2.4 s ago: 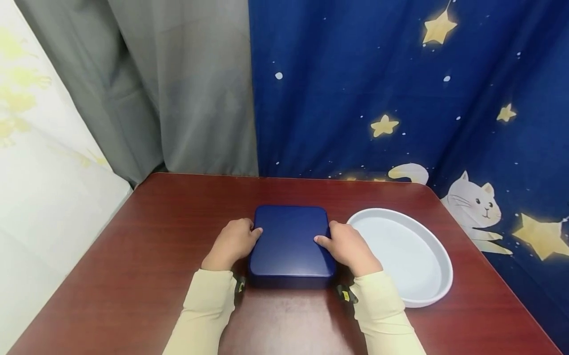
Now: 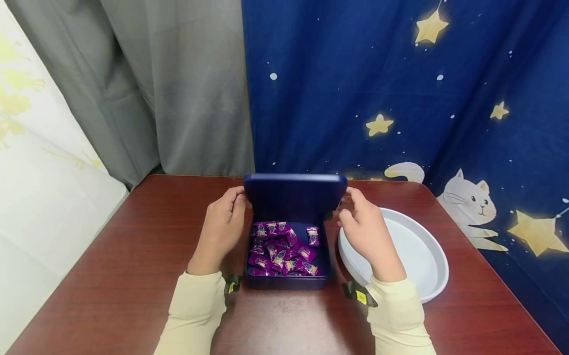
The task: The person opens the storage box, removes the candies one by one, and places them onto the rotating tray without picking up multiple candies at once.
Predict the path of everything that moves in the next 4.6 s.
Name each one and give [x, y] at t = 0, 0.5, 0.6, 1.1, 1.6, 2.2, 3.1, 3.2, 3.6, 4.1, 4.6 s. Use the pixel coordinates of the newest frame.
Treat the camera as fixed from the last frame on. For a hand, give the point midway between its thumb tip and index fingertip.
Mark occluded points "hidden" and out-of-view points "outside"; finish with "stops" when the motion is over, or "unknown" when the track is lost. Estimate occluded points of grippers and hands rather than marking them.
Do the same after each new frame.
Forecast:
dark blue square tin lid: [295, 195] [290, 201] [291, 201] [292, 207] [277, 213] [222, 224] [193, 244] [193, 246] [196, 255] [196, 259] [191, 258]
left hand: [240, 193] [235, 192] [237, 195] [240, 203] [224, 211] [176, 217] [151, 236] [153, 237] [155, 243] [154, 239] [227, 226]
right hand: [337, 199] [336, 196] [337, 195] [335, 196] [318, 202] [260, 212] [206, 243] [204, 245] [201, 259] [198, 254] [257, 227]

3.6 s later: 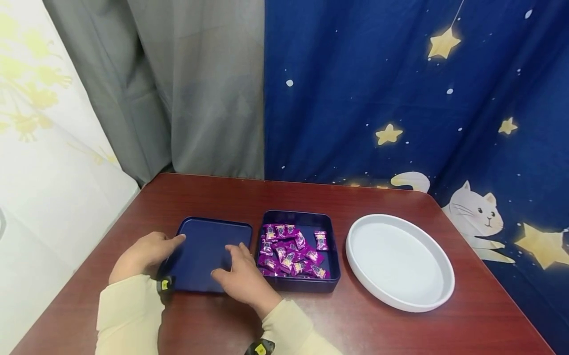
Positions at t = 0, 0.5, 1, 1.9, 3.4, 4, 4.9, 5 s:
dark blue square candy box: [298, 251] [298, 251] [298, 251] [301, 250] [302, 274] stops
left hand: [168, 241] [168, 236] [240, 226] [260, 229] [266, 241] stops
right hand: [214, 258] [213, 252] [274, 228] [315, 224] [294, 240] [289, 248] [292, 256] [294, 259]

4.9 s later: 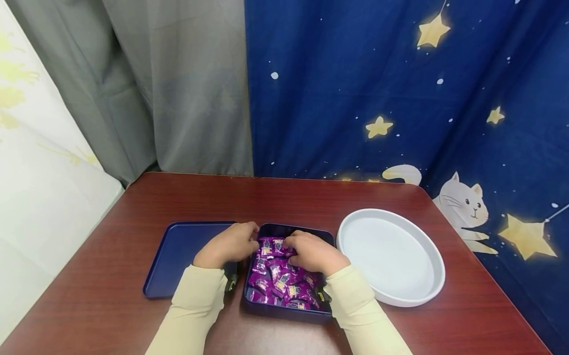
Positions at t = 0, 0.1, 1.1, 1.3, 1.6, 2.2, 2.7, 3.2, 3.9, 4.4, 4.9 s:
purple wrapped candy: hidden hidden [293, 250] [296, 252] [295, 254] [294, 253] [293, 252] [294, 248] [306, 238] [338, 227] [358, 226]
right hand: [281, 255] [284, 257] [284, 253] [286, 258] [293, 258] [289, 251] [289, 251] [288, 248] [301, 237] [331, 224] [351, 225]

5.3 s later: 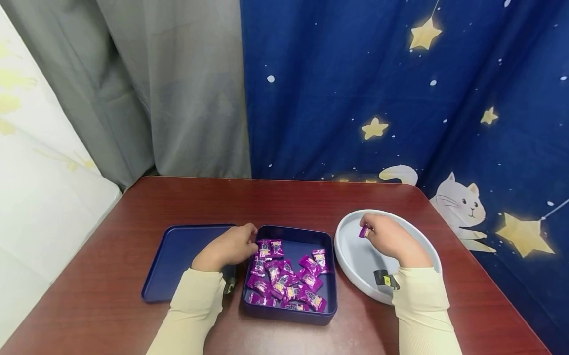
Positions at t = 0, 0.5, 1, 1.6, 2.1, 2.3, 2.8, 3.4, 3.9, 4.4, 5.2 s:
purple wrapped candy: [365, 232] [366, 240] [366, 244] [373, 253] stops
right hand: [360, 231] [363, 240] [362, 244] [363, 237] [360, 234] [358, 232] [349, 230] [328, 233] [308, 243] [297, 250] [296, 263]

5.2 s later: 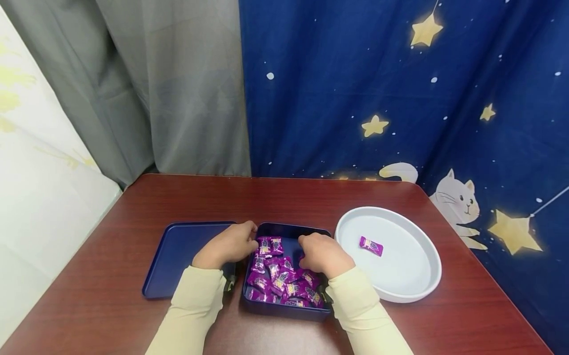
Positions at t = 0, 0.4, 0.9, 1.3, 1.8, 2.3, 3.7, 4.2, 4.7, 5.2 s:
purple wrapped candy: hidden hidden hidden [294, 253] [294, 252] [296, 249] [305, 244] [321, 232] [340, 227] [358, 224]
right hand: [295, 258] [297, 261] [293, 262] [289, 256] [290, 254] [290, 250] [297, 246] [314, 234] [333, 228] [351, 227]

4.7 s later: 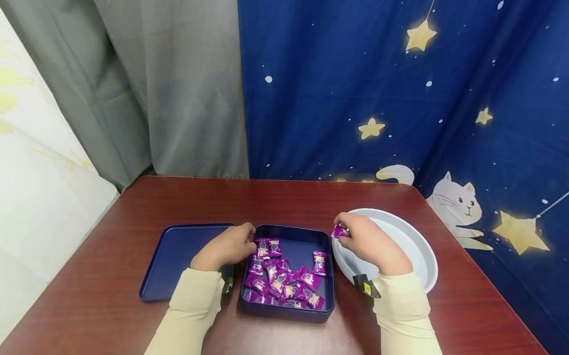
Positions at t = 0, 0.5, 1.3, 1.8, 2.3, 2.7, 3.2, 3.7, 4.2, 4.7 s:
purple wrapped candy: [340, 232] [358, 227] [366, 232] [371, 236] stops
right hand: [334, 233] [351, 231] [362, 236] [367, 240] [367, 241] [367, 239] [365, 231] [354, 228] [333, 229] [309, 238]

